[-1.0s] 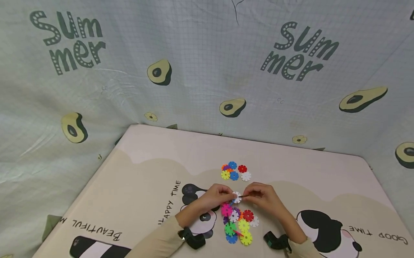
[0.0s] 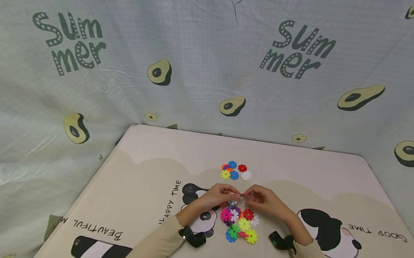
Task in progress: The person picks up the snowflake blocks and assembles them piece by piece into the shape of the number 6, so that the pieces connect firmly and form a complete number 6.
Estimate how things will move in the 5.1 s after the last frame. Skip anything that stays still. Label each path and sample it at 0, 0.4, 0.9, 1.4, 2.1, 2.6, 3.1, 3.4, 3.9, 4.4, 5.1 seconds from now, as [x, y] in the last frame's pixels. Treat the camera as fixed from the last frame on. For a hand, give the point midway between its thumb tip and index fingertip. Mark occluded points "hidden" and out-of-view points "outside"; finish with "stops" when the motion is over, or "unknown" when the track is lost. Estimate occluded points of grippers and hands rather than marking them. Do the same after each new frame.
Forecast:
multicolored snowflake block chain: [226, 215] [226, 215] [226, 214] [226, 214] [225, 216] [224, 217] [223, 219] [223, 218] [223, 219] [221, 222] [221, 222]
red snowflake block: [248, 214] [248, 214] [249, 213] [248, 200] [246, 196] [244, 196] [242, 195] [241, 192] [240, 193] [238, 195] [237, 195]
white snowflake block: [234, 215] [234, 215] [234, 215] [234, 215] [234, 215] [234, 215] [234, 215] [234, 215] [236, 211] [242, 206] [249, 195]
right hand: [242, 200] [246, 215] [246, 211] [247, 199] [245, 195] [241, 196] [241, 193] [239, 204] [233, 211] [242, 205] [247, 197]

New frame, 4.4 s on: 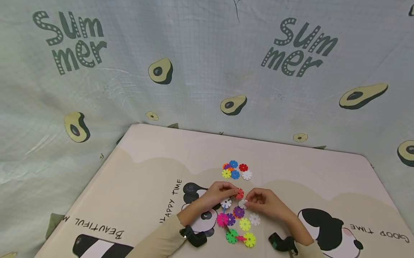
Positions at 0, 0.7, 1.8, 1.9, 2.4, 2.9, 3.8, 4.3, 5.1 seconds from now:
multicolored snowflake block chain: [223, 220] [222, 220] [234, 226] [233, 228] [232, 230] [232, 230] [232, 230] [232, 230] [234, 241]
red snowflake block: [239, 193] [238, 193] [237, 195] [236, 197] [235, 199] [236, 200] [238, 199] [237, 200] [230, 206]
white snowflake block: [243, 204] [251, 194] [244, 191] [243, 192] [243, 194] [244, 196] [246, 196] [244, 197] [237, 201]
purple snowflake block: [239, 211] [239, 211] [239, 211] [239, 211] [239, 211] [246, 209] [255, 195] [251, 195] [243, 199]
right hand: [243, 203] [248, 196] [242, 192] [241, 192] [236, 209] [245, 207] [253, 195] [249, 196] [241, 196]

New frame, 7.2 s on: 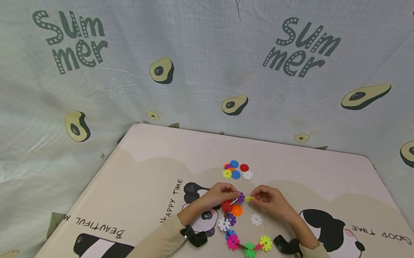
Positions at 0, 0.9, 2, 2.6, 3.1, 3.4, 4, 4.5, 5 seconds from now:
red snowflake block: [227, 206] [226, 207] [224, 209] [226, 206] [227, 208] [227, 208] [226, 210] [223, 211] [218, 216]
white snowflake block: [234, 201] [233, 201] [230, 204] [232, 200] [233, 201] [233, 201] [232, 203] [229, 203] [223, 207]
purple snowflake block: [240, 198] [238, 197] [235, 200] [237, 197] [238, 197] [238, 198] [237, 200] [235, 200] [227, 203]
yellow snowflake block: [250, 199] [246, 197] [244, 199] [245, 194] [245, 195] [245, 195] [244, 198] [241, 196] [235, 198]
orange snowflake block: [237, 211] [237, 211] [240, 209] [251, 198] [255, 194] [253, 196] [252, 196] [248, 195] [242, 197]
right hand: [248, 200] [244, 199] [239, 207] [250, 196] [253, 195] [251, 196] [249, 197] [246, 196] [244, 202]

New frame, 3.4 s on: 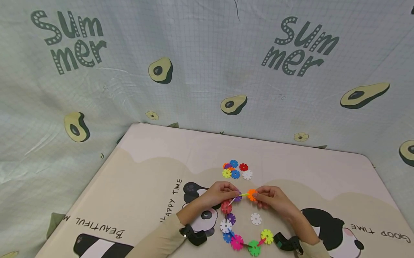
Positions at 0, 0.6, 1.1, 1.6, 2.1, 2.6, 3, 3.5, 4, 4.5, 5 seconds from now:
multicolored snowflake block chain: [237, 242] [237, 244] [235, 244] [233, 249] [234, 247] [238, 246] [239, 247] [240, 247] [246, 246] [242, 243] [240, 243]
red snowflake block: [226, 207] [225, 209] [223, 210] [217, 215] [217, 214] [219, 215] [219, 216] [220, 218] [221, 221] [217, 218] [216, 217]
white snowflake block: [232, 201] [231, 203] [228, 203] [223, 207] [222, 206] [222, 207] [222, 208] [223, 209] [223, 212] [218, 209] [218, 208]
purple snowflake block: [237, 198] [236, 200] [234, 199] [227, 203] [226, 202] [226, 202] [226, 203] [227, 204] [224, 204] [220, 201] [220, 201]
yellow snowflake block: [245, 194] [244, 197] [241, 196] [235, 198] [232, 196] [232, 196] [233, 196] [233, 197] [230, 197] [226, 195] [225, 195]
orange snowflake block: [252, 195] [251, 196] [248, 194] [241, 196] [239, 194] [239, 193] [240, 194] [239, 193] [236, 194] [233, 191] [232, 191]
white snowflake block: [256, 219] [256, 219] [256, 219] [256, 219] [256, 217] [253, 204] [252, 196] [246, 195] [245, 193] [241, 191] [240, 191]
left hand: [236, 194] [235, 195] [235, 194] [235, 194] [234, 191] [235, 190] [235, 191] [234, 193] [232, 191] [229, 188] [229, 189]
right hand: [250, 196] [249, 197] [246, 196] [244, 201] [251, 218] [250, 204] [246, 198] [243, 197] [238, 204] [228, 217] [227, 221]

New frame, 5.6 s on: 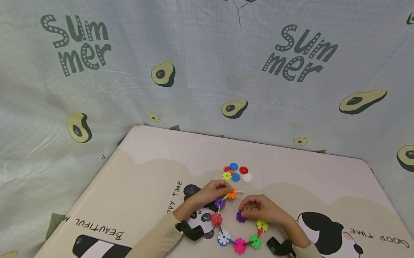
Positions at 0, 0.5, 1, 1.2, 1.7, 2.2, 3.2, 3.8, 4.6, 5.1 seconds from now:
multicolored snowflake block chain: [240, 246] [246, 244] [246, 244] [247, 245] [246, 244] [254, 236] [257, 229] [256, 232] [259, 226] [262, 230]
brown snowflake block: hidden hidden hidden hidden hidden [232, 227] hidden hidden hidden [242, 239]
red snowflake block: [217, 219] [220, 222] [220, 222] [220, 223] [220, 223] [226, 220] [227, 220] [226, 219] [228, 225] [233, 238]
white snowflake block: [219, 211] [221, 213] [221, 213] [222, 213] [221, 213] [225, 211] [226, 211] [226, 211] [227, 222] [228, 230]
purple snowflake block: [220, 203] [221, 205] [221, 206] [222, 205] [221, 205] [224, 202] [224, 203] [224, 204] [224, 209] [223, 222]
yellow snowflake block: [226, 197] [227, 198] [227, 199] [228, 198] [227, 198] [227, 195] [228, 196] [228, 197] [228, 202] [225, 213]
orange snowflake block: [232, 193] [233, 194] [233, 194] [233, 195] [232, 195] [233, 190] [233, 191] [234, 192] [232, 197] [226, 205]
white snowflake block: [240, 193] [241, 192] [241, 192] [240, 193] [239, 193] [238, 186] [239, 187] [239, 189] [238, 194] [234, 200]
purple snowflake block: [241, 216] [249, 200] [248, 195] [249, 194] [246, 194] [245, 186] [246, 188] [246, 190] [243, 196] [239, 198]
blue snowflake block: [225, 239] [225, 239] [225, 239] [225, 239] [225, 239] [225, 239] [224, 235] [226, 242] [231, 243] [247, 208]
right hand: [238, 212] [247, 199] [247, 194] [247, 193] [244, 193] [250, 189] [220, 248] [216, 249] [223, 244] [243, 211]

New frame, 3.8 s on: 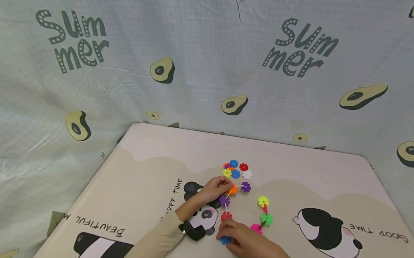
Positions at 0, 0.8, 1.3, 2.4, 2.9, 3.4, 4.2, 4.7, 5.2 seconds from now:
red snowflake block: [226, 216] [228, 223] [233, 235] stops
white snowflake block: [226, 209] [227, 220] [228, 228] stops
purple snowflake block: [224, 201] [224, 206] [223, 220] stops
yellow snowflake block: [228, 194] [228, 200] [225, 211] stops
orange snowflake block: [234, 189] [232, 195] [226, 202] stops
white snowflake block: [239, 186] [238, 192] [234, 197] stops
purple snowflake block: [246, 187] [243, 193] [239, 195] [237, 194] stops
blue snowflake block: [226, 239] [230, 239] [246, 208] [245, 193] stops
right hand: [217, 246] [223, 242] [243, 208] [244, 195] [242, 196] [242, 196] [242, 196] [249, 195] [253, 195]

